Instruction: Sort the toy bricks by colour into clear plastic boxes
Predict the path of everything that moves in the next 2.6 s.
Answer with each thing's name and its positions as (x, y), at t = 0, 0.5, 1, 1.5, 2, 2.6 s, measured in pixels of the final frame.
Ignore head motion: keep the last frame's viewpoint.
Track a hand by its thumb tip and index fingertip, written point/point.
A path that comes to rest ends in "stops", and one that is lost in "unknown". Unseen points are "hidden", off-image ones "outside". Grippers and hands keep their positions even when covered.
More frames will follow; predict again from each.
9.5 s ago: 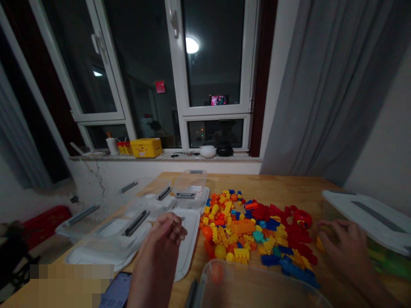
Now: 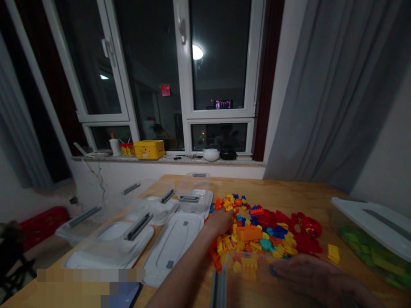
left hand: (235, 223)/(233, 216) (237, 223)/(234, 219) (235, 215)/(232, 213) (232, 214)/(230, 204) (236, 223)/(234, 218) (237, 228)/(233, 225)

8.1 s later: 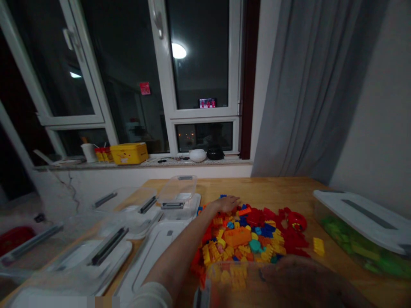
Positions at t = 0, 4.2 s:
left hand: (238, 209)/(237, 203) (223, 220)/(222, 214)

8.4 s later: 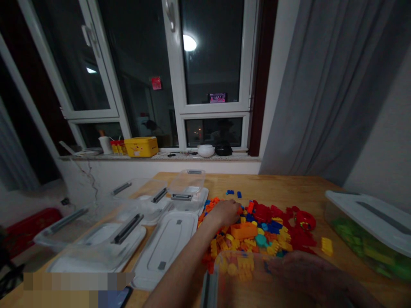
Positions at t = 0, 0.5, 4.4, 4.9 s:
left hand: (238, 217)/(240, 212) (233, 222)/(235, 222) (226, 204)/(229, 200) (219, 227)/(227, 213)

